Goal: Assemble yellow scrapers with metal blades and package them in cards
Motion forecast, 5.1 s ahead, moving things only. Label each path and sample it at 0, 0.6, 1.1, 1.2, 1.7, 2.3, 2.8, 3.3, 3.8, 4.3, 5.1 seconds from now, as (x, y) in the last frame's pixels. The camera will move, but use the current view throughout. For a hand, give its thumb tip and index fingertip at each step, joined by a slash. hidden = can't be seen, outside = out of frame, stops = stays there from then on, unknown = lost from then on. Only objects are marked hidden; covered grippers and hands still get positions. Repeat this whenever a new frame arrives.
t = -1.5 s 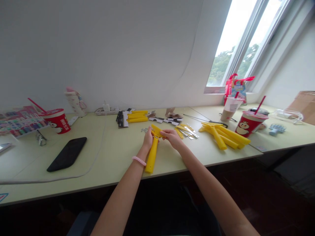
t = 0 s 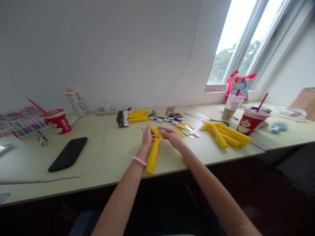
yellow plastic scraper: (155, 149) (155, 148) (155, 149) (155, 149) (156, 150) (155, 147) (148, 141) (149, 142) (150, 143) (152, 144) (152, 145)
left hand: (151, 126)/(155, 130) (160, 131)/(162, 134) (158, 129)/(162, 135) (158, 129)/(162, 135) (153, 128)/(155, 131) (158, 129)/(160, 134) (140, 128)/(143, 130) (140, 129)/(143, 130) (142, 130)/(144, 130) (148, 129)/(151, 132) (150, 129)/(152, 132)
right hand: (161, 132)/(157, 128) (161, 131)/(159, 128) (161, 132)/(158, 128) (161, 132)/(158, 128) (160, 133)/(156, 130) (162, 129)/(160, 125) (163, 134)/(159, 133) (154, 130)/(150, 127) (153, 128)/(151, 130) (161, 128)/(159, 128) (155, 131)/(154, 130)

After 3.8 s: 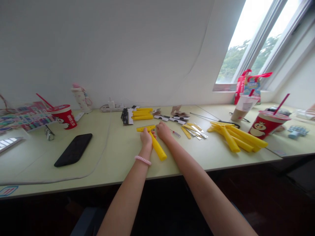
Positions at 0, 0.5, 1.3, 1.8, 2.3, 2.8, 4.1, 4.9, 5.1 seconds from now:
left hand: (147, 129)/(150, 129) (154, 128)/(156, 131) (156, 129)/(158, 132) (157, 129)/(159, 132) (157, 128)/(159, 133) (142, 129)/(144, 129) (143, 129)/(146, 129) (157, 129)/(159, 132) (162, 128)/(165, 134)
right hand: (158, 127)/(156, 129) (166, 127)/(165, 128) (161, 130)/(160, 129) (162, 131)/(160, 128) (162, 130)/(161, 128) (159, 132)/(154, 131) (161, 129)/(157, 128) (163, 125)/(162, 124) (160, 129)/(159, 129)

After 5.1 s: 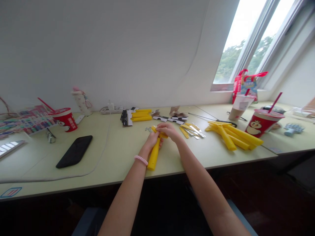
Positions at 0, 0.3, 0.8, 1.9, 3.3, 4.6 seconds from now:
yellow plastic scraper: (156, 147) (156, 148) (156, 148) (157, 148) (158, 149) (151, 141)
left hand: (160, 128)/(163, 134) (162, 131)/(164, 135) (163, 133)/(165, 136) (163, 131)/(164, 136) (164, 135)/(159, 133) (155, 137)/(159, 127)
right hand: (158, 129)/(157, 129) (159, 131)/(157, 130) (159, 131)/(159, 131) (158, 130)/(159, 130) (162, 132)/(162, 132) (164, 123)/(159, 127)

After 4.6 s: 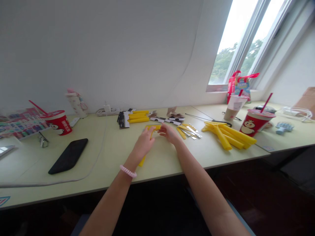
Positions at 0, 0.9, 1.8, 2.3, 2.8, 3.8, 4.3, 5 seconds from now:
left hand: (152, 138)/(156, 129) (149, 131)/(148, 123) (151, 131)/(150, 124) (152, 132)/(150, 125) (150, 132)/(148, 125) (150, 133)/(147, 127) stops
right hand: (161, 124)/(157, 128) (162, 128)/(162, 128) (159, 129)/(158, 128) (158, 130)/(159, 129) (162, 127)/(160, 126) (178, 125)/(175, 124) (176, 126)/(173, 125) (173, 126)/(172, 126)

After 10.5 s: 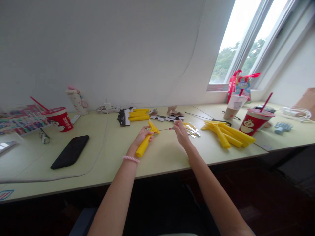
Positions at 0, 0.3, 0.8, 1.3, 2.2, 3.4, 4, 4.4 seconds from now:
right hand: (175, 125)/(174, 126) (176, 123)/(175, 124) (175, 123)/(176, 130) (174, 124)/(174, 128) (175, 123)/(174, 127) (175, 124)/(173, 123) (174, 125)/(171, 127) (173, 134)/(168, 132)

